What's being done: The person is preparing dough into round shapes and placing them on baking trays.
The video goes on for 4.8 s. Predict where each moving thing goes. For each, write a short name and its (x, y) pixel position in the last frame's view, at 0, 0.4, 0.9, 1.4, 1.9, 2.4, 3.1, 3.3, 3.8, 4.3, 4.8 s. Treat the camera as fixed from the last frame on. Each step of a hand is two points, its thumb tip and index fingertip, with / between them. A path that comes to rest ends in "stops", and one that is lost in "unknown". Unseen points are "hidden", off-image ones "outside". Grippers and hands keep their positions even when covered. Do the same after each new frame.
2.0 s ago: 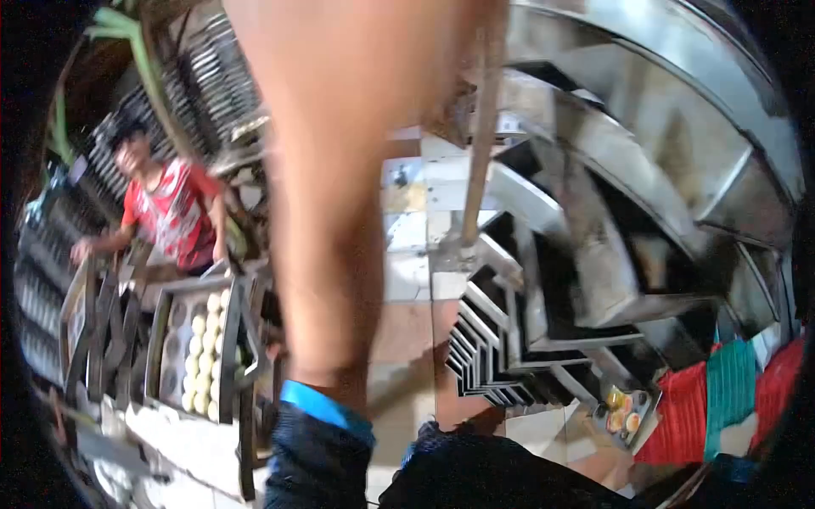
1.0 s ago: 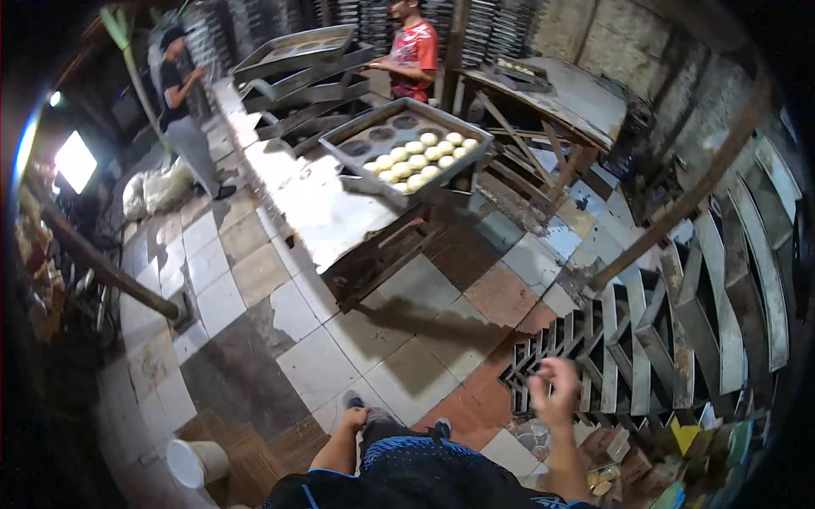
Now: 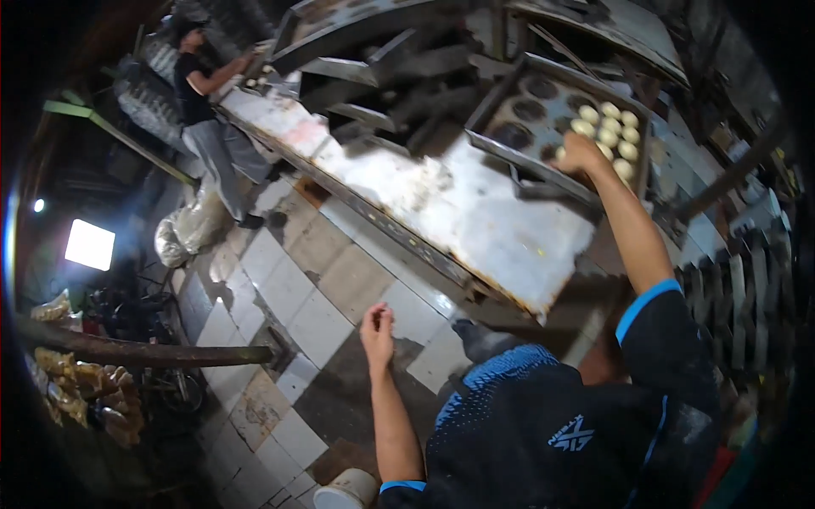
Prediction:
dough ball: (563, 154) (528, 154) (315, 243) (311, 255) (339, 206) (389, 196) (307, 226) (283, 253) (247, 289) (307, 239) (351, 197)
left hand: (387, 311)/(385, 305) (411, 245)/(410, 232) (292, 257)/(278, 234) (294, 254)/(314, 252) (323, 191)/(339, 184) (377, 176)/(390, 174) (280, 219)/(298, 208) (270, 258)/(272, 240) (221, 301)/(221, 271) (249, 241)/(294, 231) (376, 190)/(373, 148)
right hand: (557, 168)/(570, 157) (525, 167)/(516, 142) (290, 227)/(288, 225) (292, 220)/(298, 221) (450, 196)/(460, 189) (457, 204)/(459, 197) (308, 218)/(310, 211) (267, 253)/(273, 244) (223, 288)/(230, 270) (290, 248)/(293, 227) (370, 192)/(362, 173)

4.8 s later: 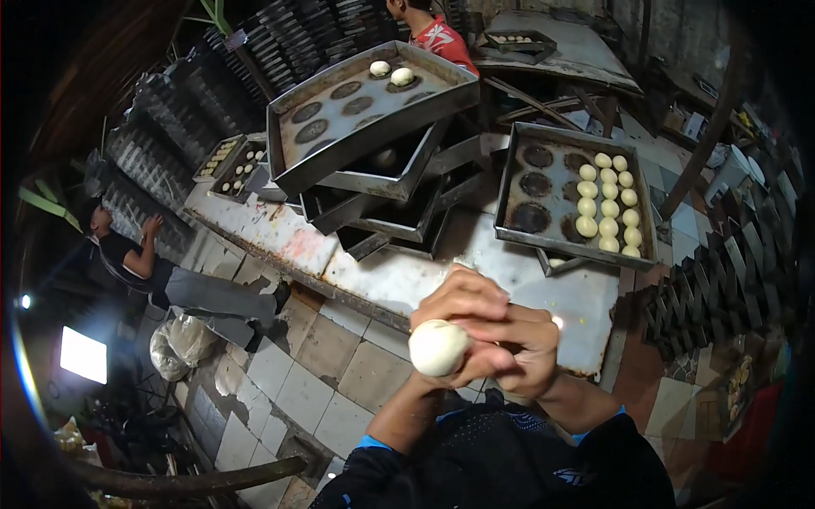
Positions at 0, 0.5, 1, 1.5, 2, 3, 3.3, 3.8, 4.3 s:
dough ball: (438, 347) (362, 255) (310, 130) stops
dough ball: hidden hidden hidden (566, 222) (599, 251) (287, 401) (358, 389) (423, 307) (448, 285)
left hand: (509, 357)/(480, 306) (368, 262)/(354, 229) (345, 272)/(345, 257) (577, 223)/(568, 216) (597, 264)/(598, 215) (289, 398)/(303, 388) (339, 381)/(364, 372) (414, 306)/(416, 287) (440, 282)/(450, 276)
right hand: (478, 348)/(469, 332) (313, 231)/(305, 214) (289, 127)/(287, 104) (631, 238)/(631, 229) (606, 280)/(597, 269) (281, 379)/(286, 370) (383, 354)/(383, 349) (473, 282)/(473, 275) (456, 289)/(450, 277)

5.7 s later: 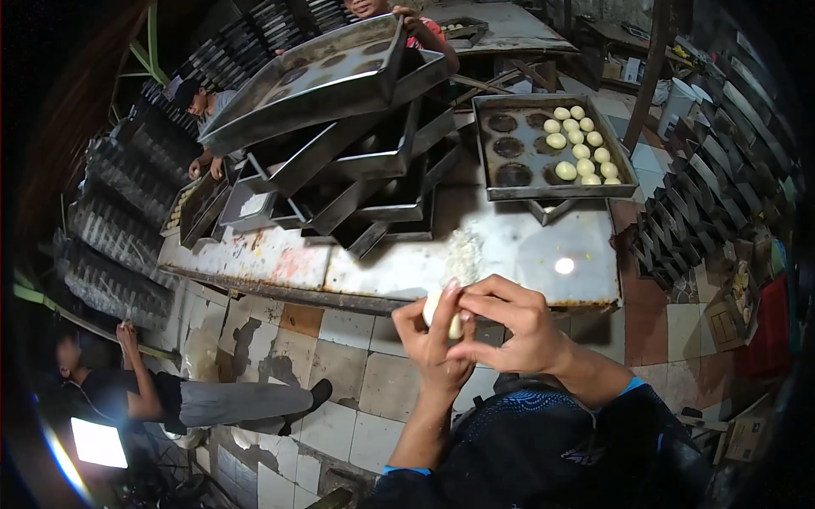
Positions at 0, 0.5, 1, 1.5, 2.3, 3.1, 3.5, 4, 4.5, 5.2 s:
dough ball: (442, 313) (484, 238) (299, 293) (353, 255) (614, 380) (590, 387) (585, 403) (593, 386) (322, 164) (316, 106)
empty metal baking tray: (309, 79) (309, 79) (309, 79) (346, 109) (686, 479) (658, 508) outside (696, 504) hidden hidden
left hand: (471, 316)/(443, 285) (502, 250)/(482, 225) (333, 245)/(327, 283) (404, 247)/(375, 260) (624, 375)/(612, 371) (591, 385)/(593, 376) (574, 412)/(576, 405) (605, 390)/(598, 382) (375, 287)/(367, 256) (361, 283)/(350, 276)
right hand: (459, 331)/(460, 302) (506, 255)/(500, 234) (407, 93)/(408, 94) (441, 160)/(445, 123) (619, 508)/(618, 507) outside outside (592, 399)/(604, 374) (331, 172)/(331, 164) (416, 31)/(420, 28)

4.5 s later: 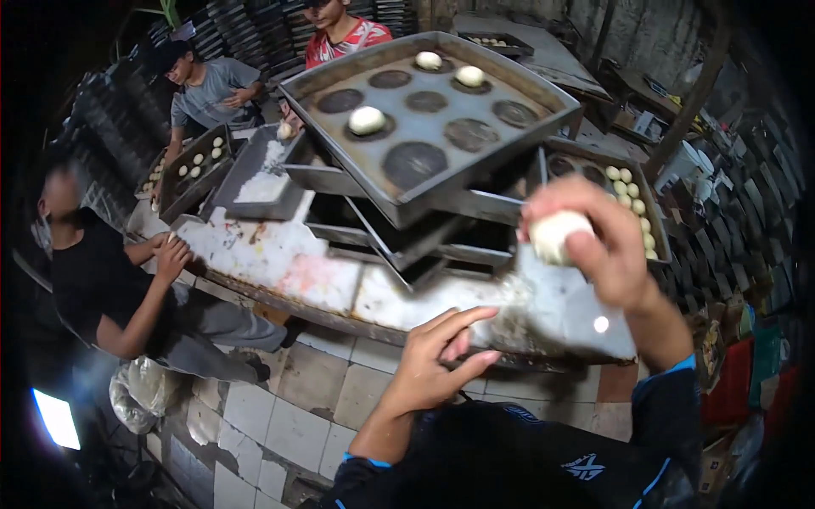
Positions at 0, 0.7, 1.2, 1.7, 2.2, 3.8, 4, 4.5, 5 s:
dough ball: (560, 237) (416, 92) stops
dough ball: (611, 232) (611, 232) (600, 230) (572, 339) (469, 382) (454, 367) (400, 446) (485, 423) (586, 344)
left hand: (493, 358)/(491, 322) (433, 331)/(420, 321) (559, 298)/(555, 287) (571, 359)/(523, 300) (455, 379)/(471, 371) (465, 379)/(425, 334) (406, 465)/(386, 422) (459, 447)/(478, 418) (632, 345)/(614, 302)
right hand: (554, 244)/(530, 221) (566, 65)/(567, 62) (601, 247)/(595, 227) (568, 331)/(559, 319) (484, 345)/(465, 348) (475, 359)/(481, 345) (415, 444)/(411, 417) (498, 431)/(502, 406) (602, 351)/(595, 328)

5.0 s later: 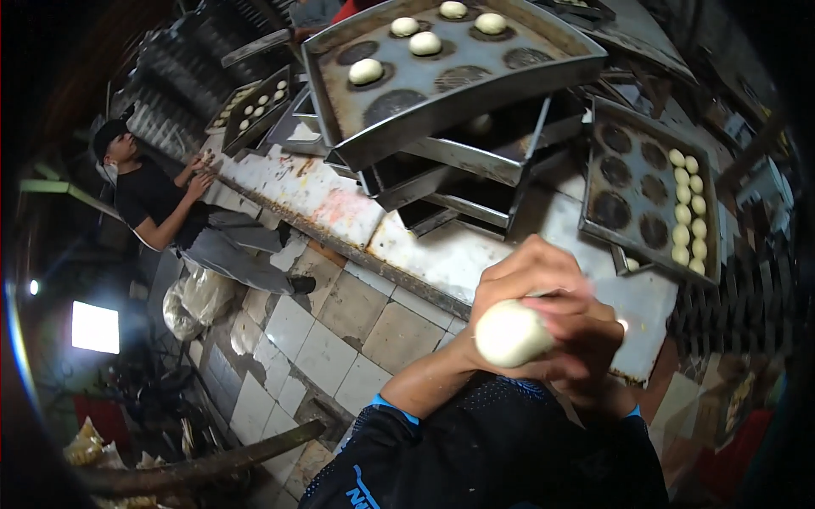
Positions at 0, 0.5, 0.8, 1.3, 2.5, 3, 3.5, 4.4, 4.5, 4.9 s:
dough ball: (513, 333) (413, 255) (371, 116) (380, 102) stops
dough ball: hidden hidden hidden (679, 182) (369, 342) (434, 329) (512, 265) (434, 291) (400, 311) (322, 402)
left hand: (576, 362)/(565, 295) (451, 262)/(439, 232) (367, 262)/(352, 221) (479, 287)/(480, 269) (380, 348)/(394, 336) (423, 329)/(444, 310) (506, 264)/(509, 255) (452, 309)/(423, 273) (427, 334)/(385, 291) (324, 422)/(335, 390)
right hand: (534, 351)/(535, 320) (377, 244)/(356, 222) (349, 114)/(377, 98) (673, 178)/(681, 171) (378, 326)/(385, 319) (539, 278)/(541, 267) (549, 270)/(548, 265) (445, 301)/(452, 286) (409, 324)/(415, 307) (343, 402)/(344, 379)

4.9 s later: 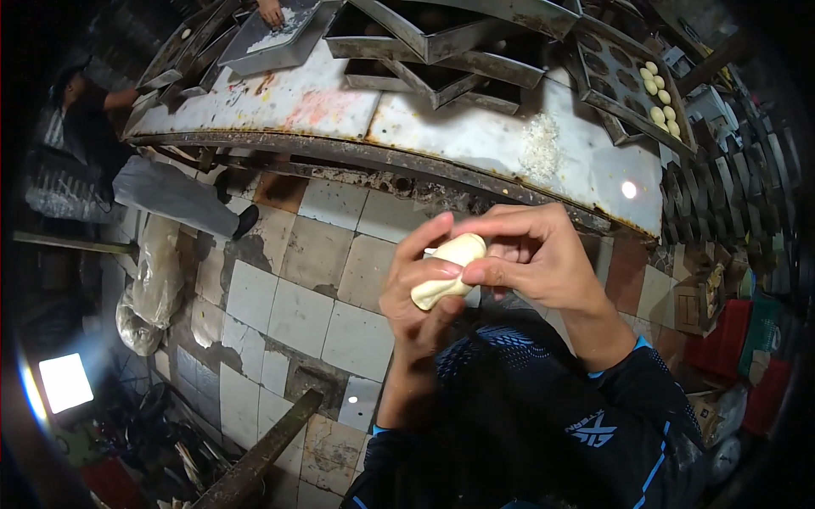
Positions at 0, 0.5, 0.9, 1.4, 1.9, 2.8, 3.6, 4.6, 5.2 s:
dough ball: (447, 270) (629, 192) (687, 139) (563, 38) outside outside stops
dough ball: (657, 115) (657, 115) (657, 115) (657, 115) (657, 115) (649, 110) (541, 185) (523, 131) (538, 123)
left hand: (456, 304)/(450, 251) (611, 209)/(614, 179) (704, 170)/(663, 93) (589, 62)/(575, 62) (560, 46)/outside (658, 109)/(643, 99) (557, 200)/(520, 145) (525, 120)/(517, 117) (538, 117)/(540, 117)
right hand: (472, 262)/(466, 224) (634, 201)/(640, 177) (681, 170)/(692, 150) (582, 68)/(574, 25) outside (692, 188)/(690, 186) (554, 169)/(546, 157) (557, 168)/(552, 158) (555, 137)/(549, 119)

